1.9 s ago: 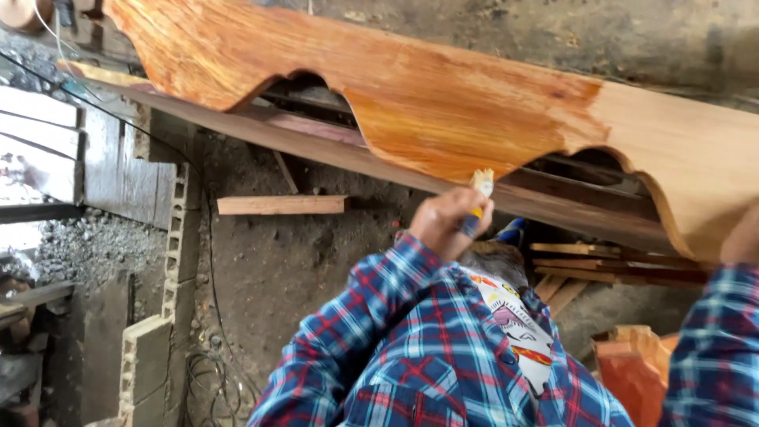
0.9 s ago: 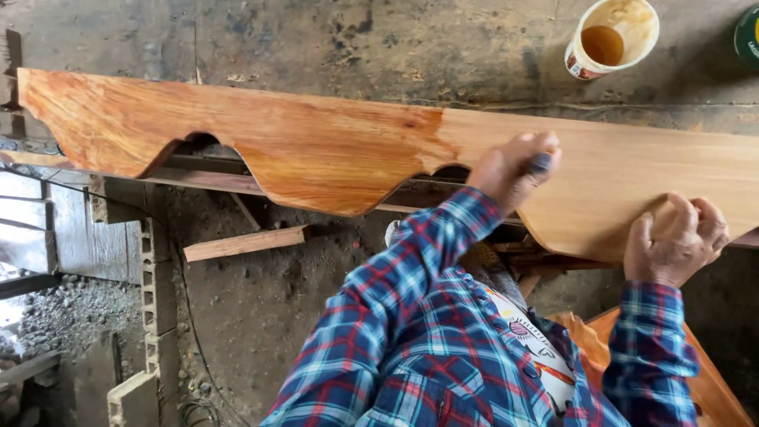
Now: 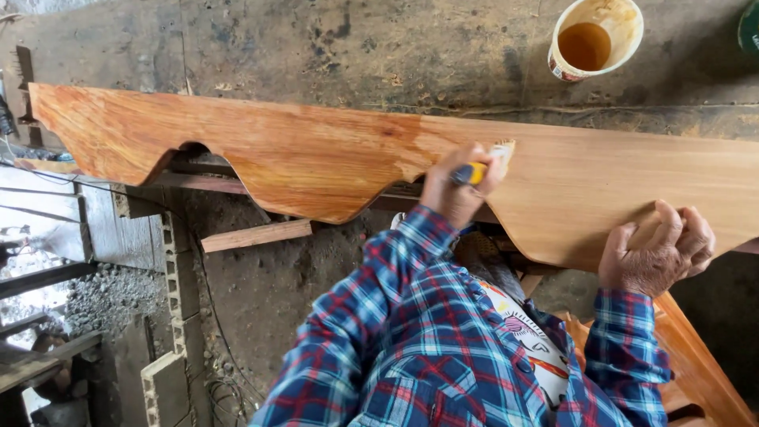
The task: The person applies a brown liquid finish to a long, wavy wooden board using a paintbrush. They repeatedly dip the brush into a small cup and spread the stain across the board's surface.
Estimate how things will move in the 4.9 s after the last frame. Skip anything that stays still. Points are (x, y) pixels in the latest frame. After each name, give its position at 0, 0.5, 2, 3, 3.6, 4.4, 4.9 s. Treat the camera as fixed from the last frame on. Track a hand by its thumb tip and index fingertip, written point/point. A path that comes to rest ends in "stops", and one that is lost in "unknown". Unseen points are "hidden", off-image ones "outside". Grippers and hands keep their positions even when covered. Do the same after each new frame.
paintbrush with yellow and dark blue handle: (480, 170) (324, 146) (306, 168) (376, 212) (379, 227) (406, 240) (432, 217)
white plastic cup of stain: (595, 38) (595, 38) (612, 38) (430, 205) (424, 219) (451, 221) (509, 203)
left hand: (493, 162)/(489, 170) (332, 135)/(333, 143) (303, 166)/(305, 164) (398, 203)/(390, 206) (397, 219)/(388, 224) (419, 231)/(417, 231) (448, 207)/(443, 208)
right hand: (631, 234)/(656, 208) (631, 236)/(657, 207) (611, 42)/(621, 21) (426, 222)/(452, 182) (419, 236)/(444, 203) (440, 239)/(475, 205) (489, 224)/(537, 182)

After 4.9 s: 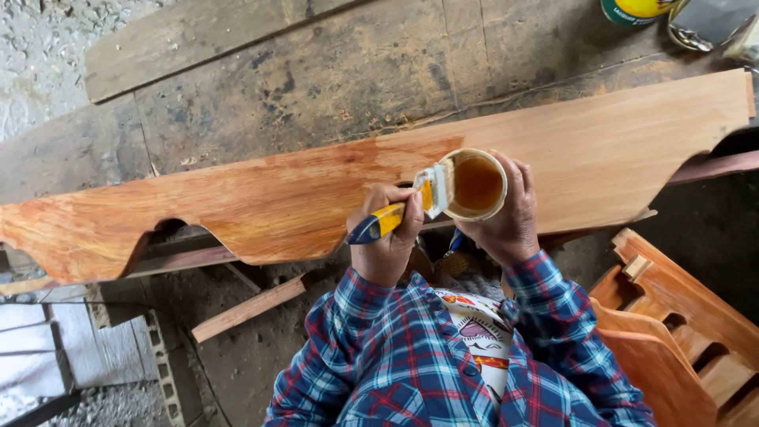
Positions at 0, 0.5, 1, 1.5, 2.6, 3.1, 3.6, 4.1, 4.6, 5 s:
paintbrush with yellow and dark blue handle: (406, 208) (451, 200) (407, 145) (380, 150) (331, 177) (505, 120) (331, 168) (457, 179) (417, 178) (429, 190)
white plastic cup of stain: (472, 185) (472, 178) (474, 118) (512, 39) (526, 36) stops
left hand: (417, 195)/(413, 197) (465, 190)/(455, 196) (403, 137)/(407, 133) (365, 151)/(370, 143) (338, 166)/(336, 170) (518, 117)/(514, 119) (339, 158)/(339, 161) (465, 175)/(463, 173) (429, 172)/(426, 176) (437, 186)/(435, 187)
right hand: (461, 211)/(488, 158) (467, 203)/(488, 148) (463, 157)/(490, 84) (489, 80)/(536, 9) (616, 120)/(646, 83) (626, 151)/(643, 125) (625, 150)/(643, 121) (625, 151)/(644, 123) (626, 152)/(642, 126) (633, 163)/(654, 137)

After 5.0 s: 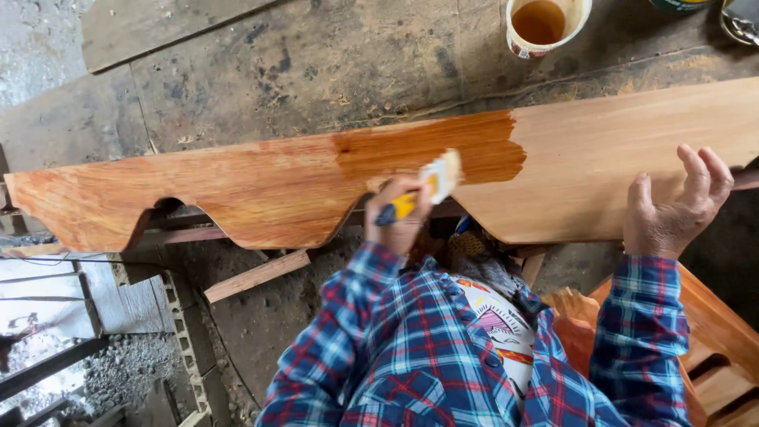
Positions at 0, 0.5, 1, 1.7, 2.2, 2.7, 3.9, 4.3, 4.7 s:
paintbrush with yellow and dark blue handle: (420, 193) (289, 209) (485, 189) (365, 139) (395, 144) (396, 159) (593, 115) (489, 132) (484, 134)
left hand: (428, 190)/(426, 190) (294, 195)/(296, 202) (495, 194)/(490, 196) (372, 130)/(369, 133) (398, 136)/(394, 135) (400, 149)/(394, 153) (615, 107)/(603, 99) (498, 122)/(487, 121) (494, 130)/(479, 127)
right hand: (650, 177)/(677, 151) (607, 223)/(632, 203) (580, 232)/(606, 218) (588, 233)/(610, 219) (597, 234)/(612, 222) (623, 232)/(638, 223) (618, 233)/(642, 222) (615, 232)/(635, 219) (622, 232)/(639, 218)

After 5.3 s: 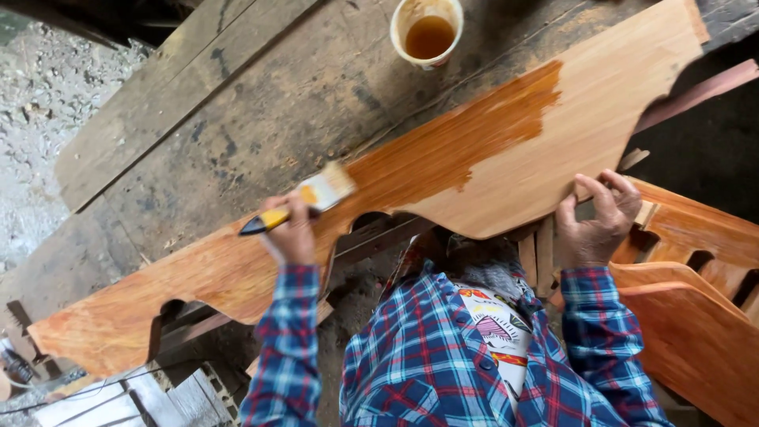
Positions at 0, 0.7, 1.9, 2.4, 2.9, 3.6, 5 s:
paintbrush with yellow and dark blue handle: (299, 202) (483, 178) (548, 97) (404, 216) (549, 93) (494, 108) (638, 0)
left hand: (298, 194)/(294, 200) (504, 177)/(489, 183) (557, 90)/(544, 100) (415, 206)/(407, 208) (578, 85)/(556, 99) (495, 91)/(487, 103) outside/(628, 5)
right hand: (579, 195)/(579, 179) (609, 235)/(621, 218) (610, 259)/(619, 245) (591, 227)/(604, 211) (623, 240)/(629, 228) (621, 242)/(630, 230) (628, 231)/(632, 219)

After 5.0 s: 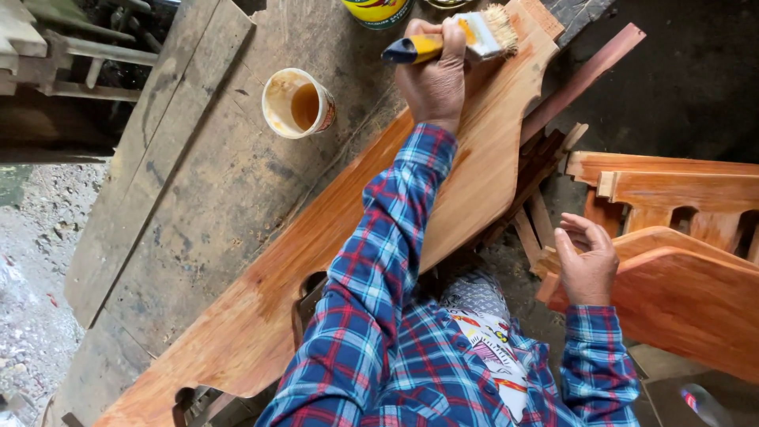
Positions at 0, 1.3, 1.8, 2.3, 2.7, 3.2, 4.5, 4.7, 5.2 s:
paintbrush with yellow and dark blue handle: (452, 40) (387, 232) (291, 313) (445, 80) (391, 178) (503, 73) (437, 45) (424, 49) (318, 173)
left hand: (452, 28)/(447, 45) (399, 225)/(392, 228) (298, 299)/(298, 306) (453, 67)/(452, 84) (397, 163)/(389, 162) (505, 69)/(508, 71) (450, 34)/(450, 41) (435, 41)/(430, 41) (321, 156)/(319, 165)
right hand: (562, 231)/(562, 218) (531, 209)/(530, 198) (537, 206)/(536, 194) (559, 228)/(561, 218) (552, 233)/(558, 215) (570, 235)/(573, 223) (559, 244)/(562, 231) (564, 250)/(568, 238) (546, 233)/(550, 217)

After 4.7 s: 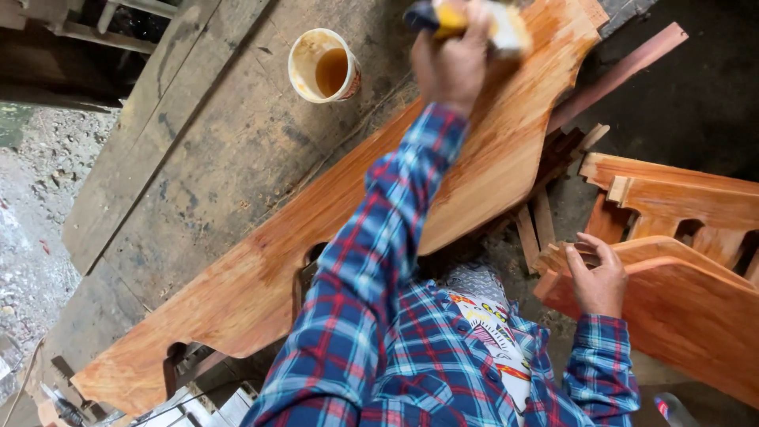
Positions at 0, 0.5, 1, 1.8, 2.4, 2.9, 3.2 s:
paintbrush with yellow and dark blue handle: (467, 24) (344, 140) (438, 73) (445, 164) (256, 269) (228, 283) (350, 218)
left hand: (481, 17)/(474, 17) (349, 122)/(346, 131) (447, 59)/(436, 62) (466, 159)/(461, 158) (253, 264)/(256, 266) (239, 273)/(232, 276) (356, 210)/(348, 213)
right hand: (571, 248)/(576, 237) (556, 230)/(562, 214) (561, 245)/(572, 225) (561, 233)/(569, 219) (621, 203)/(623, 191) (548, 186)/(547, 174) (572, 192)/(570, 181)

